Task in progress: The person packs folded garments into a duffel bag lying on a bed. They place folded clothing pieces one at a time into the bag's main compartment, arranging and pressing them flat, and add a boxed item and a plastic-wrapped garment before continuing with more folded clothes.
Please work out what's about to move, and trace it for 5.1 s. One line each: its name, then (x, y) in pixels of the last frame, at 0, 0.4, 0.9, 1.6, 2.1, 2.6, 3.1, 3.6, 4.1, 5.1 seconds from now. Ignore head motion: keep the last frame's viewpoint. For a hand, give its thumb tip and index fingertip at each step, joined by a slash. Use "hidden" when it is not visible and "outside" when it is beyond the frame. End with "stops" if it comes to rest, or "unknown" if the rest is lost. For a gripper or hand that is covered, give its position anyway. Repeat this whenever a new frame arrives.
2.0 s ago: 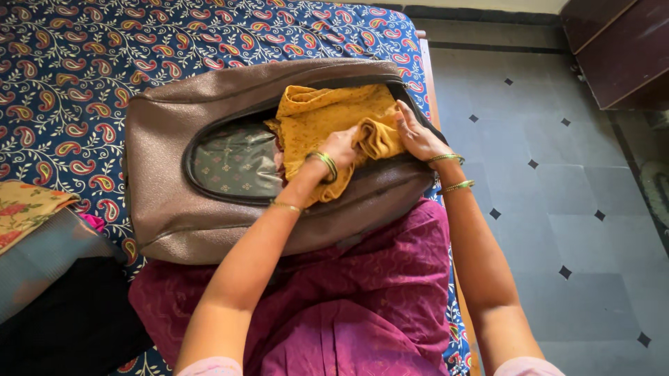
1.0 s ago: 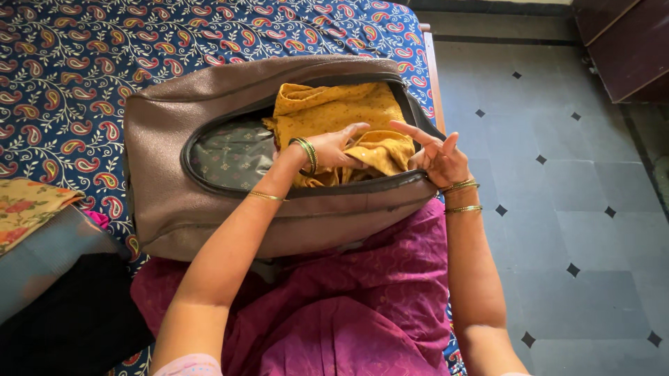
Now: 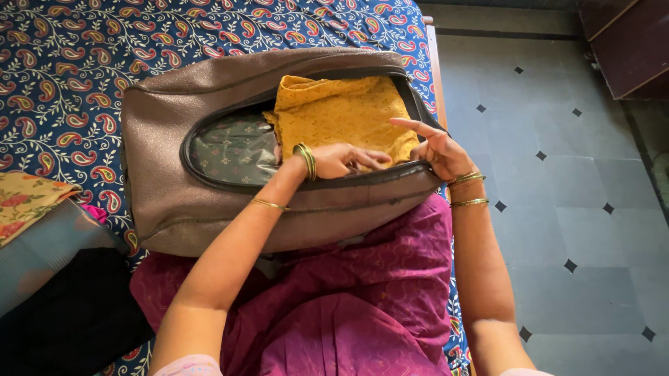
yellow patterned folded garment: (341, 119) (338, 119) (337, 120) (344, 128) (348, 132) (351, 137) (359, 136) (358, 126) (369, 132) (363, 131)
plastic-wrapped dark green garment: (235, 149) (235, 149) (235, 149) (235, 149) (246, 159) (237, 156) (260, 158) (234, 151) (250, 160) (234, 157)
left hand: (360, 179)/(386, 172) (367, 195)/(384, 188) (356, 193)/(372, 181) (360, 195)/(373, 188) (261, 123)/(262, 110) (279, 131)/(275, 119) (245, 118)/(254, 118) (288, 125)/(277, 110) (262, 112)/(257, 102) (301, 155)/(295, 142)
right hand: (448, 134)/(396, 122) (400, 123)/(381, 109) (307, 140)/(305, 101) (309, 129)/(312, 105) (303, 108)/(304, 91) (301, 128)/(297, 113) (321, 129)/(317, 116) (297, 153)/(298, 141) (305, 158)/(292, 135) (308, 160)/(308, 142)

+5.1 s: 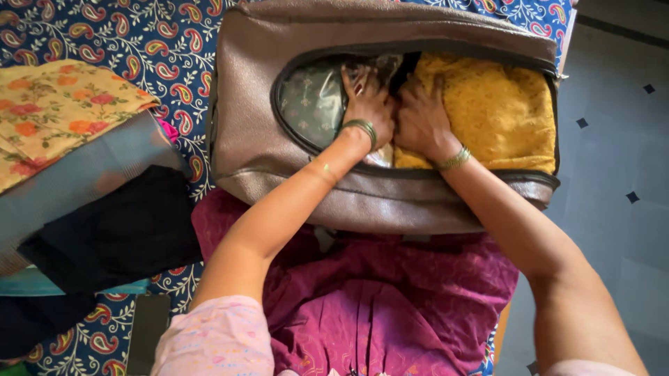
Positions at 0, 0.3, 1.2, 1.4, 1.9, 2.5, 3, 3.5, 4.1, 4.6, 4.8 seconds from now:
yellow patterned folded garment: (479, 115) (468, 109) (462, 118) (461, 119) (469, 123) (401, 119) stops
grey-blue striped folded saree: (89, 180) (89, 180) (89, 180) (89, 180) (89, 180) (89, 180) (89, 180) (89, 180) (13, 193) (71, 155) (98, 151)
left hand: (389, 120)/(385, 103) (391, 115)/(387, 89) (393, 121)/(391, 98) (394, 124)/(393, 102) (386, 136)/(391, 112) (339, 137)/(344, 111) (163, 117)/(166, 106) (130, 182)/(130, 144) (149, 169)/(133, 153) (148, 124)/(136, 123) (164, 137)/(152, 128)
right hand: (394, 128)/(400, 108) (396, 96)/(402, 83) (402, 97)/(415, 74) (402, 102)/(416, 78) (402, 115)/(403, 92) (350, 110)/(336, 87) (203, 109)/(180, 87) (188, 108)/(188, 106) (185, 126)/(184, 124) (138, 94)/(163, 121) (141, 87)/(162, 118)

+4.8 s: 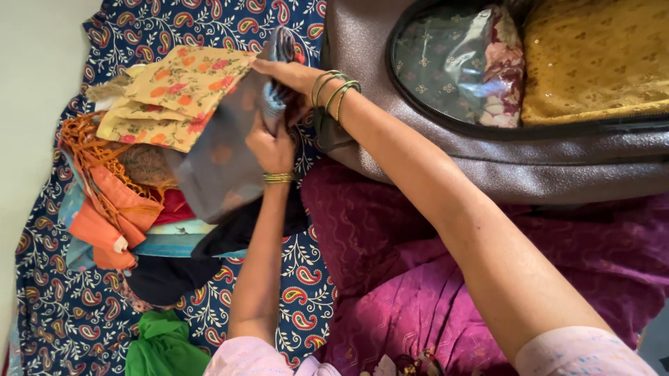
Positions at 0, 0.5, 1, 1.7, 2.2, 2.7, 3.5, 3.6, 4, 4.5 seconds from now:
grey-blue striped folded saree: (230, 141) (240, 139) (255, 146) (328, 213) (476, 242) (565, 266) outside outside outside outside
left hand: (280, 112)/(269, 103) (288, 123)/(279, 120) (335, 148)/(343, 142) (299, 116)/(299, 108) (293, 122)/(301, 110) (224, 111)/(255, 101) (339, 103)/(306, 25) (374, 95)/(353, 18) outside outside
right hand: (256, 61)/(275, 88) (266, 87)/(278, 94) (260, 82)/(286, 74) (289, 51)/(325, 52) (465, 51)/(456, 61) (531, 23)/(486, 64) outside outside outside outside

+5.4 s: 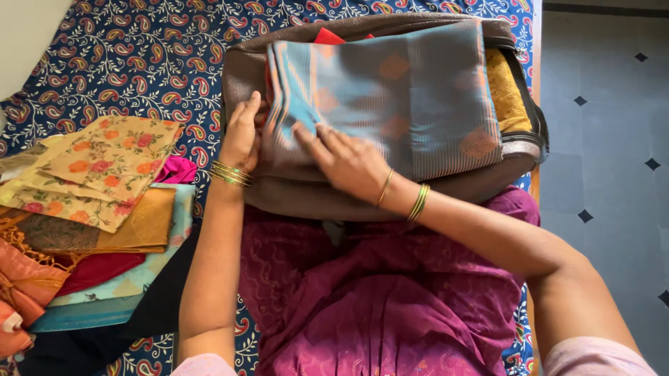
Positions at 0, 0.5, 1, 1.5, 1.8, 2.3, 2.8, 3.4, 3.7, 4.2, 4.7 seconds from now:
grey-blue striped folded saree: (382, 104) (393, 92) (402, 82) (393, 83) (395, 88) (373, 88) (364, 94) (373, 99) (376, 100) (378, 99) (381, 104)
brown duffel bag: (382, 119) (386, 117) (392, 118) (392, 121) (394, 126) (393, 124) (392, 125) (395, 127) (392, 127) (391, 128) (384, 134)
left hand: (253, 93)/(266, 98) (308, 133)/(308, 136) (315, 142)/(298, 156) (369, 172)/(364, 174) (313, 155)/(292, 166) (285, 129)/(266, 143) (286, 131)/(265, 146) (285, 125)/(266, 137) (281, 113)/(260, 123) (278, 95)/(259, 99) (320, 160)/(315, 111)
right hand: (316, 156)/(301, 124) (361, 82)/(366, 73) (352, 72)/(348, 56) (345, 90)/(331, 71) (344, 143)/(330, 119) (320, 147)/(313, 141) (307, 165)/(293, 159) (316, 117)/(304, 91) (329, 122)/(309, 112) (323, 111)/(297, 92) (316, 87)/(311, 82)

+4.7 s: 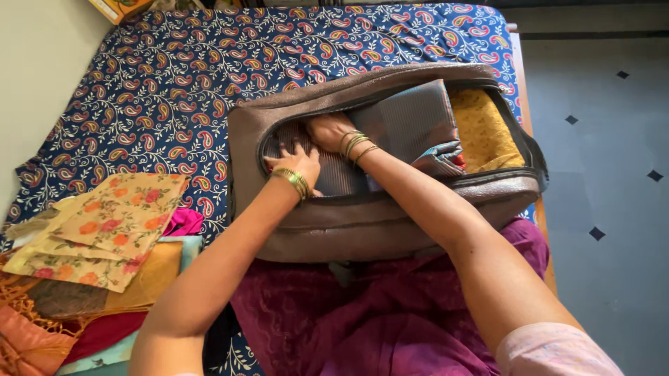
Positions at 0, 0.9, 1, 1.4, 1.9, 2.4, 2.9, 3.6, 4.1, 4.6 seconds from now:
yellow patterned folded garment: (484, 131) (484, 131) (484, 131) (484, 131) (484, 131) (484, 131) (484, 131) (484, 131) (448, 138) (451, 134)
grey-blue striped folded saree: (371, 138) (378, 138) (378, 139) (368, 144) (373, 144) (370, 142) (355, 144) (352, 150) (347, 148) (343, 155)
brown duffel bag: (382, 163) (382, 163) (382, 163) (382, 163) (382, 163) (365, 168) (367, 164) (365, 170) stops
left hand: (318, 196)/(310, 150) (336, 139)/(314, 137) (338, 137)/(314, 139) (330, 139)/(304, 130) (331, 126)/(298, 118) (314, 83)/(299, 107) (321, 89)/(307, 115) (358, 127)/(338, 107) (394, 135)/(366, 101) (422, 173)/(431, 140)
right hand: (309, 128)/(303, 124) (305, 208)/(288, 203) (302, 206)/(284, 201) (343, 193)/(320, 168) (440, 132)/(450, 139) (424, 147)/(424, 137) (390, 144)/(392, 138) (465, 146)/(449, 145) (494, 169)/(486, 160) (483, 170)/(476, 166)

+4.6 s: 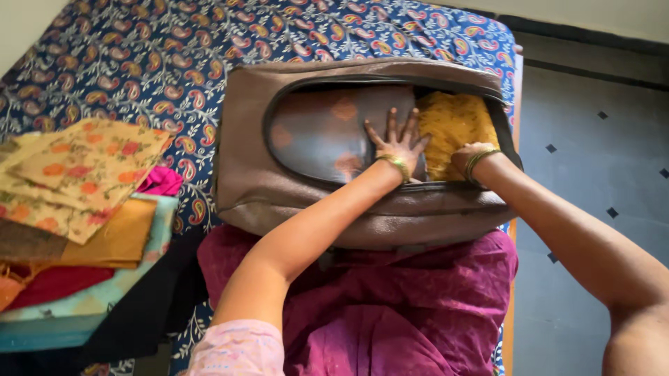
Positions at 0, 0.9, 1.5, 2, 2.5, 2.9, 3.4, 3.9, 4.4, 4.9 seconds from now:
yellow patterned folded garment: (456, 129) (420, 155) stops
grey-blue striped folded saree: (345, 134) (345, 138) (349, 138) (344, 135) (338, 152) stops
mustard folded saree with brocade border: (84, 242) (84, 242) (84, 242) (84, 242) (84, 242) (84, 242) (84, 242) (42, 246) (57, 226) (77, 220)
left hand: (417, 165)/(431, 135) (412, 172)/(425, 140) (403, 190)/(416, 149) (365, 174)/(361, 139) (221, 139)/(224, 123) (55, 242)/(56, 240) (82, 290)/(86, 294) (97, 253)/(85, 269) (42, 274)/(45, 264) outside
right hand: (472, 173)/(466, 168) (359, 118)/(361, 97) (380, 99)/(383, 99) (364, 128)/(367, 102) (276, 130)/(263, 118) (135, 184)/(117, 180) (132, 263)/(128, 260) (145, 272)/(138, 270) (142, 236)/(134, 245) (141, 215)/(111, 236)

